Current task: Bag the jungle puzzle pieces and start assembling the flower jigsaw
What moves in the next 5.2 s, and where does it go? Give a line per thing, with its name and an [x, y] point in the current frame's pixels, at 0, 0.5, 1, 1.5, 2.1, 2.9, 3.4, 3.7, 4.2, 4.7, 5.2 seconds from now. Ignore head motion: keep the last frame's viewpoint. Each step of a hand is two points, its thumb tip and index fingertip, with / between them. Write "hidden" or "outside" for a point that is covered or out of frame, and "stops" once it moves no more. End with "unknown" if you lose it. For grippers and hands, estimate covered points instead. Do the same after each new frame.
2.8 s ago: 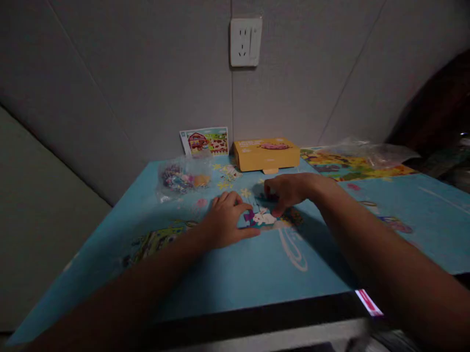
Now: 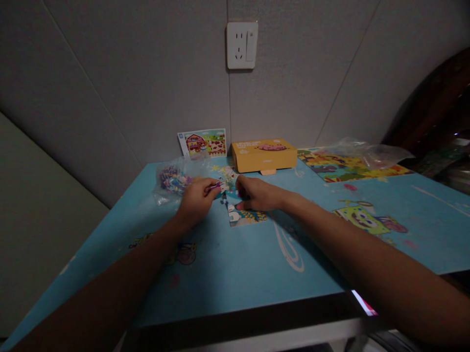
small colorful puzzle pieces: [220, 189] [222, 194] [214, 187] [218, 191] [223, 199] [216, 190] [224, 194] [221, 190] [225, 191] [229, 183] [235, 181]
left hand: [221, 189]/[221, 189] [227, 193]/[227, 193] [218, 191]/[219, 190] [222, 191]/[222, 198] [225, 193]/[229, 190] [218, 193]/[223, 186] [226, 197]/[230, 190] [219, 194]/[225, 184] [224, 197]/[224, 176] [224, 188]/[220, 176] [212, 188]/[206, 171]
right hand: [238, 210]/[237, 194] [228, 202]/[234, 193] [237, 227]/[236, 206] [233, 218]/[232, 199] [229, 217]/[232, 199] [237, 207]/[240, 198] [236, 207]/[240, 189] [246, 214]/[248, 201] [232, 196]/[233, 181] [236, 186]/[241, 186] [242, 186]/[241, 181]

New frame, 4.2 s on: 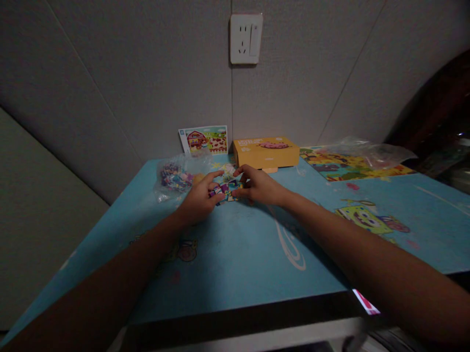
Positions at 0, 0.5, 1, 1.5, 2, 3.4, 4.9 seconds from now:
small colorful puzzle pieces: [225, 189] [230, 181] [235, 179] [231, 185] [231, 185] [230, 177] hidden
plastic bag of small puzzle pieces: [180, 176] [180, 176] [180, 176] [182, 176] [188, 176] [183, 170] [198, 164]
empty clear plastic bag: [370, 153] [370, 153] [370, 153] [370, 153] [370, 153] [370, 153] [357, 154]
left hand: [225, 195]/[225, 173] [225, 185]/[221, 173] [213, 186]/[207, 169] [215, 182]/[217, 175] [205, 176]/[204, 176] [205, 175]/[206, 177] unknown
right hand: [233, 194]/[234, 179] [237, 184]/[241, 184] [242, 184]/[242, 179] [233, 188]/[238, 186] [228, 196]/[232, 182] [226, 178]/[229, 174] [362, 148]/[380, 139]

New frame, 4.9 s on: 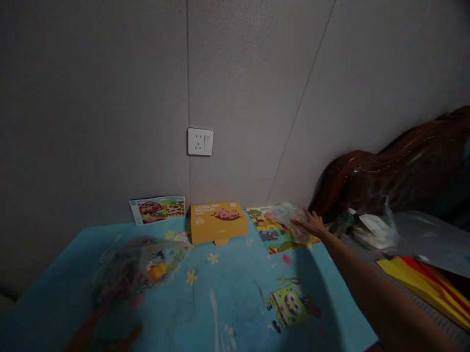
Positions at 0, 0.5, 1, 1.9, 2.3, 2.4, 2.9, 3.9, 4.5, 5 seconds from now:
assembled jungle animal puzzle: [279, 231] [279, 231] [279, 231] [277, 233] [277, 235] [277, 236] [291, 275] outside outside outside
empty clear plastic bag: [292, 219] [283, 213] [279, 212] [280, 214] [279, 216] [279, 218] [296, 246] [201, 308] [175, 274] [180, 268]
right hand: [293, 218]/[304, 210] [283, 214]/[293, 210] [280, 208]/[289, 205] [276, 207]/[283, 207] [278, 211]/[283, 209] [279, 213]/[284, 210] [291, 234]/[297, 228] [209, 283]/[227, 267] [203, 247]/[210, 246] [213, 244]/[219, 243]

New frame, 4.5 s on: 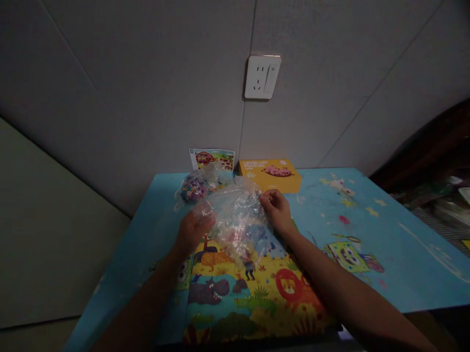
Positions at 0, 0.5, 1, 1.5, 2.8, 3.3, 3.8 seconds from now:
empty clear plastic bag: [235, 215] [239, 211] [226, 200] [243, 219] [276, 177] [261, 181] hidden
left hand: [210, 217]/[212, 212] [210, 211]/[209, 212] [203, 207]/[197, 206] [190, 199]/[211, 205] [214, 217]/[213, 213] [209, 235]/[205, 221] [210, 225]/[209, 215]
right hand: [262, 197]/[266, 198] [273, 196]/[276, 196] [265, 213]/[257, 203] [274, 206]/[271, 198] [296, 191]/[296, 177] [274, 197]/[279, 179] unknown

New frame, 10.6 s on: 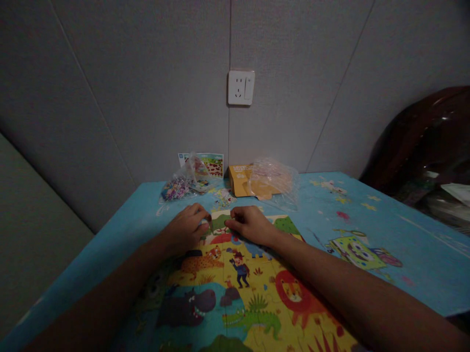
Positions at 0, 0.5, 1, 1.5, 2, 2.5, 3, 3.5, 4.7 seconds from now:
assembled jungle animal puzzle: [242, 279] [242, 279] [242, 279] [242, 279] [242, 279] [242, 279] [242, 279] [242, 279] [217, 282]
stack of green tree puzzle pieces: [221, 222] [223, 218] [218, 226] [225, 219] [228, 230] [228, 232] [235, 221] [237, 211] [240, 220]
white and red puzzle piece: [221, 237] [221, 237] hidden hidden hidden [226, 219] [223, 221] [219, 211] hidden
left hand: [207, 226]/[210, 225] [206, 230]/[209, 220] [207, 219]/[212, 214] [222, 223]/[226, 220] [219, 229]/[224, 220] [222, 222]/[222, 216] [222, 223]/[224, 221] [217, 211]/[215, 206] [204, 256]/[204, 243]
right hand: [228, 223]/[237, 228] [234, 220]/[239, 223] [225, 230]/[238, 235] [225, 224]/[230, 212] [234, 236]/[241, 234] [233, 239]/[238, 238] [242, 227]/[247, 226] [240, 215]/[250, 217] [243, 223]/[239, 211]

